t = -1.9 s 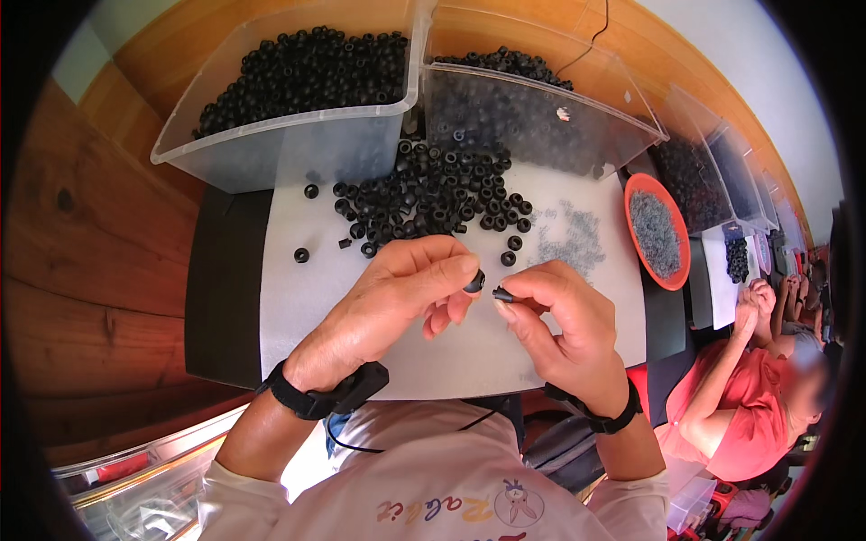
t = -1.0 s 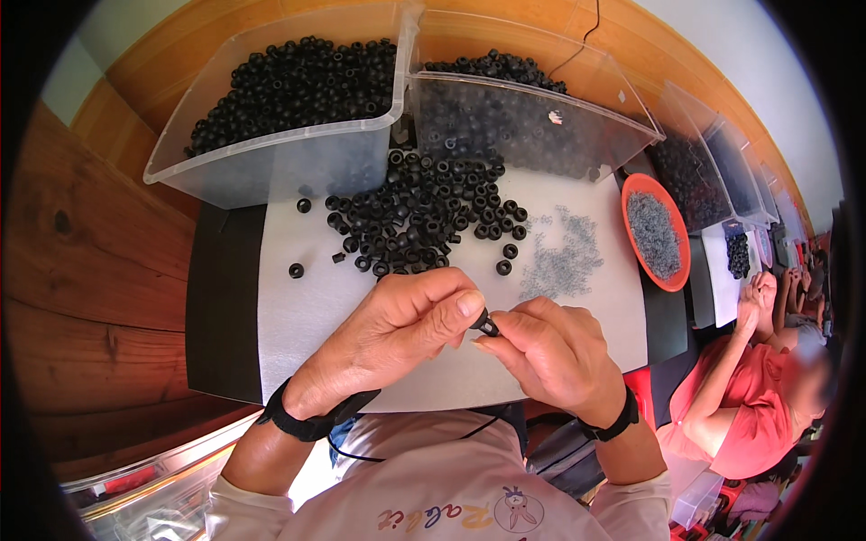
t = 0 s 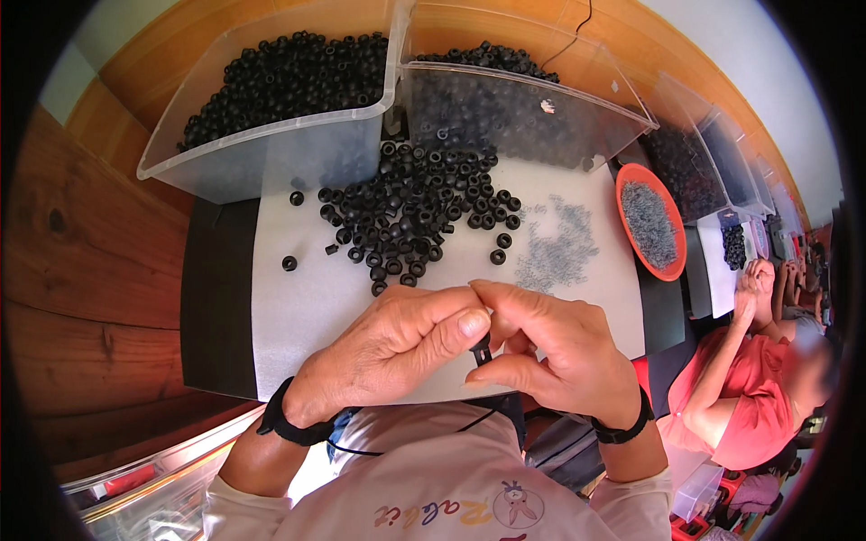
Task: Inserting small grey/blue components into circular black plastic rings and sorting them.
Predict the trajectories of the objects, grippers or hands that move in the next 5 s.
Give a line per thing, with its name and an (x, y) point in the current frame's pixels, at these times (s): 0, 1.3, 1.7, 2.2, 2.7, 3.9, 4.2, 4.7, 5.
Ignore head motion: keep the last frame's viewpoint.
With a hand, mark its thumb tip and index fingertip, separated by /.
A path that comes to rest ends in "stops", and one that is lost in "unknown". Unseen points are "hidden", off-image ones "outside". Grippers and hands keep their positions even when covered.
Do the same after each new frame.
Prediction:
round black plastic ring: (480, 339) (481, 366) (480, 326) (461, 287) (456, 274) (464, 286) (467, 292) (480, 318) (482, 323)
small black slotted insert: (483, 356) (484, 379) (483, 343) (478, 290) (490, 281) (484, 306) (487, 307) (493, 328) (494, 337)
left hand: (484, 318)/(480, 342) (481, 350)/(492, 353) (470, 290)/(494, 321) (444, 253)/(466, 295) (439, 243)/(459, 290) (451, 254)/(467, 300) (455, 260)/(472, 303) (467, 288)/(478, 330) (471, 295)/(480, 334)
right hand: (464, 384)/(470, 288) (458, 419)/(454, 311) (450, 357)/(467, 274) (481, 302)/(474, 259) (491, 296)/(485, 275) (488, 317)/(488, 299) (485, 319)/(489, 298) (481, 341)/(495, 319) (482, 347)/(497, 326)

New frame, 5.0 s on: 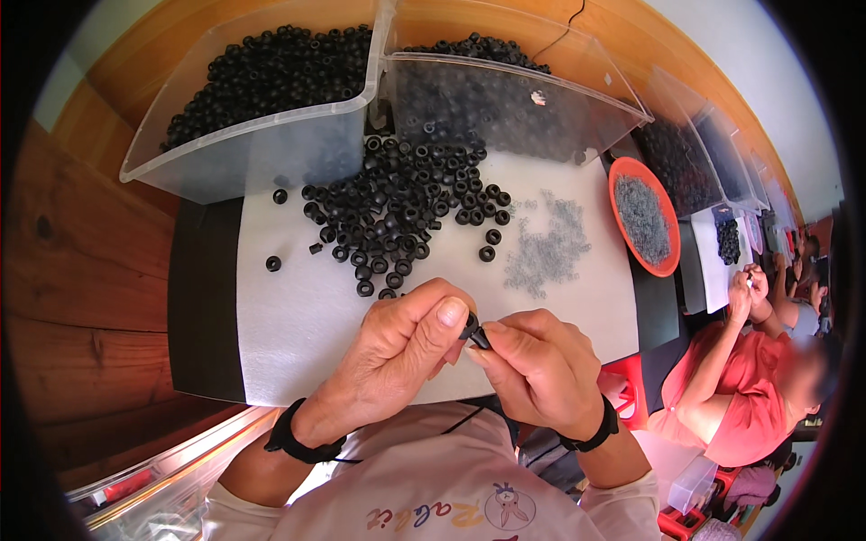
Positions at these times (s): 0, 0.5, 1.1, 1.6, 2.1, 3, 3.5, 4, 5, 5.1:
round black plastic ring: (468, 326) (465, 322) (472, 350) (477, 374) (472, 377) (461, 341) (457, 331) (465, 348) (484, 401) (486, 408)
small black slotted insert: (480, 339) (475, 338) (477, 366) (482, 384) (475, 386) (466, 355) (463, 346) (466, 364) hidden hidden
left hand: (455, 297)/(466, 336) (450, 293)/(463, 335) (467, 320)/(480, 356) (476, 344)/(496, 356) (466, 340)/(481, 372) (446, 305)/(452, 358) (444, 299)/(445, 348) (450, 316)/(458, 361) (485, 370)/(493, 372) (481, 376)/(491, 376)
right hand: (468, 349)/(483, 329) (471, 349)/(478, 329) (475, 384)/(469, 311) (476, 401)/(464, 338) (466, 403)/(454, 348) (455, 371)/(469, 333) (468, 356)/(463, 334) (455, 387)/(471, 309) (467, 426)/(457, 344) (467, 429)/(456, 345)

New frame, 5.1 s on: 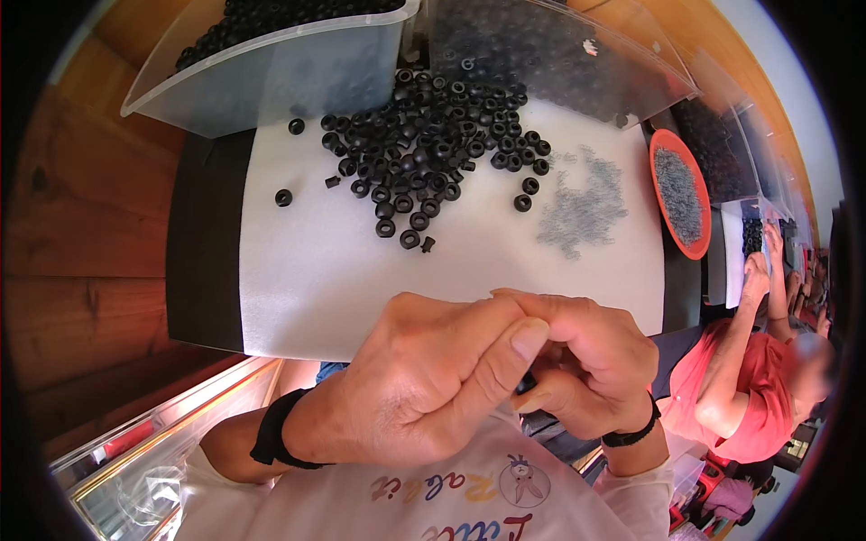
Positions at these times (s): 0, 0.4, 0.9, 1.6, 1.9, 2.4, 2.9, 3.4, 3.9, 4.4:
round black plastic ring: (525, 379) hidden hidden (516, 255) (447, 218) (352, 177) (383, 204) (459, 240) (481, 265) (495, 285)
small black slotted insert: hidden hidden hidden (539, 266) (539, 230) (485, 201) stops
small black slotted insert: (468, 166) (468, 166) (468, 166) (468, 166) (468, 166) (468, 166) (478, 170) (504, 256) (523, 292) (517, 306)
left hand: (527, 339)/(534, 340) (545, 345)/(539, 351) (536, 305)/(537, 337) (496, 218)/(526, 265) (418, 183)/(454, 233) (324, 150)/(360, 194) (363, 165)/(399, 220) (444, 198)/(462, 258) (474, 221)/(482, 280) (488, 245)/(496, 298)
right hand: (497, 402)/(497, 299) (498, 427)/(506, 297) (498, 385)/(504, 282) (525, 284)/(543, 262) (535, 249)/(539, 241) (506, 184)/(506, 175) (490, 174)/(496, 171) (513, 272)/(506, 247) (512, 305)/(530, 275) (497, 323)/(521, 291)

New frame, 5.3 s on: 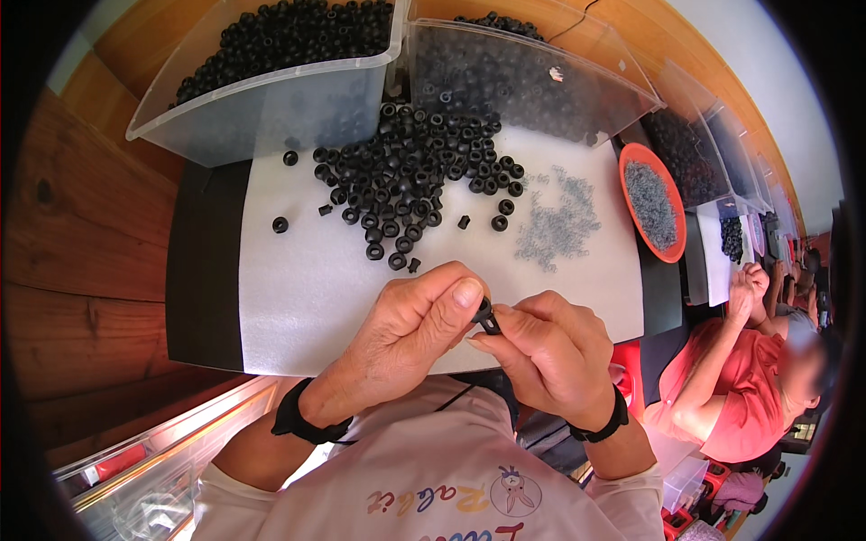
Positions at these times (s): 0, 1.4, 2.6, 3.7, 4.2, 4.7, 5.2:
round black plastic ring: (480, 310) (478, 336) (480, 358) (490, 329) (489, 297) (483, 294) (484, 290)
small black slotted insert: (490, 325) (478, 351) (480, 363) (489, 337) (496, 303) (488, 305) (493, 292)
left hand: (470, 281)/(481, 320) (478, 311)/(486, 339) (476, 320)/(479, 357) (484, 287)/(494, 339) (466, 267)/(491, 298) (466, 269)/(483, 298) (471, 268)/(480, 297)
right hand: (472, 342)/(490, 313) (469, 374)/(472, 300) (466, 397)/(457, 320) (470, 368)/(481, 273) (482, 319)/(499, 285) (489, 315)/(492, 289) (483, 308)/(497, 271)

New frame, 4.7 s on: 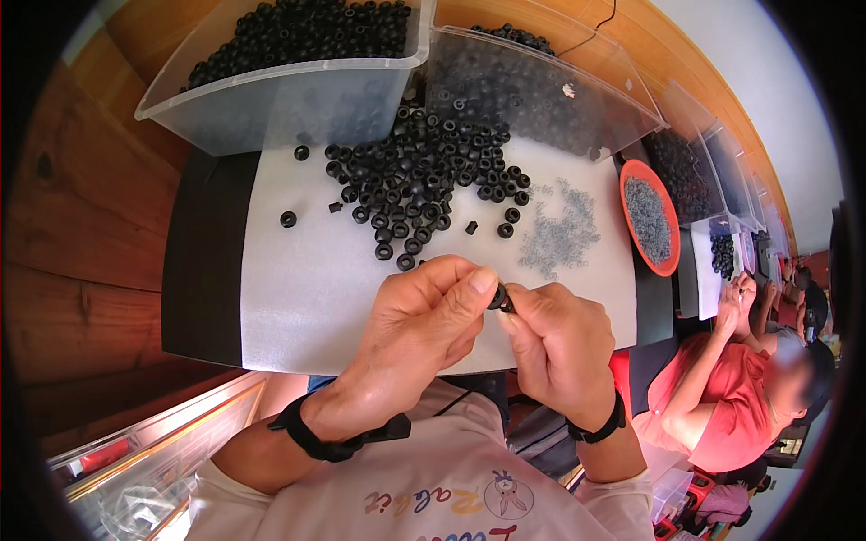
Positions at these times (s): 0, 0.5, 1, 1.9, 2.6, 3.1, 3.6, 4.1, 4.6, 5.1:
round black plastic ring: (497, 296) (497, 293) (503, 287) hidden (521, 294) (611, 67) hidden hidden hidden hidden
small black slotted insert: (507, 306) (511, 291) (514, 278) hidden hidden hidden hidden hidden hidden hidden
left hand: (484, 271)/(497, 300) (488, 270)/(494, 299) (491, 266)/(499, 293) (481, 306)/(477, 326) (447, 244)/(472, 268) (414, 194)/(447, 226) (404, 169)/(434, 202) (396, 138)/(426, 162) (391, 139)/(419, 161) (430, 170)/(454, 202)
right hand: (499, 318)/(507, 291) (494, 310)/(512, 275) (489, 300)/(516, 251) (481, 318)/(489, 299) (505, 304)/(525, 286) (628, 73)/(637, 89) (520, 213)/(516, 190) (525, 226)/(520, 214) (529, 228)/(513, 215) (538, 241)/(529, 228)

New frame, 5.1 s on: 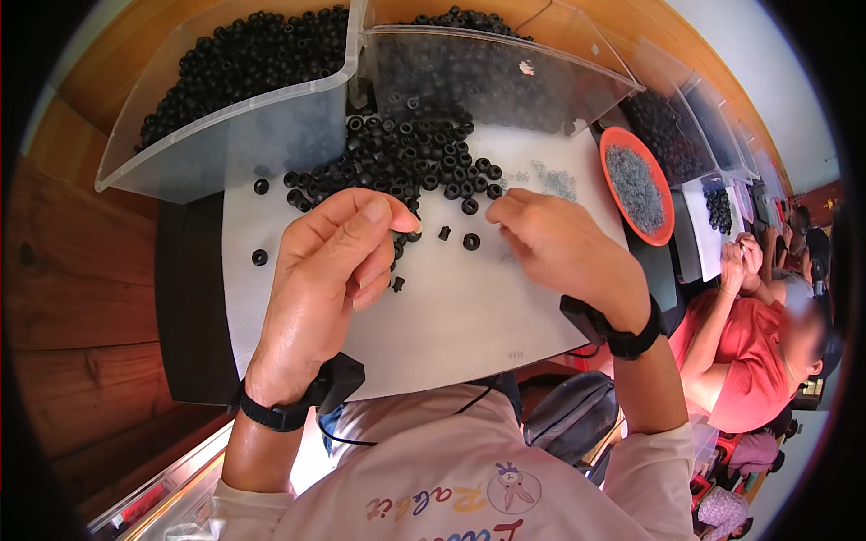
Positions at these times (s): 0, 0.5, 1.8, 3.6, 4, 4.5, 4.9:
round black plastic ring: (471, 241) (471, 241) (396, 199) (427, 252) (446, 270) (450, 267) (441, 270)
small grey metal spring: hidden hidden hidden (462, 237) (456, 259) (454, 257) hidden
right hand: (517, 235)/(505, 223) (495, 249)/(493, 235) (560, 227)/(560, 218) (496, 240)/(491, 224) (494, 267)/(484, 250) (496, 282)/(482, 251) (483, 294)/(454, 264)

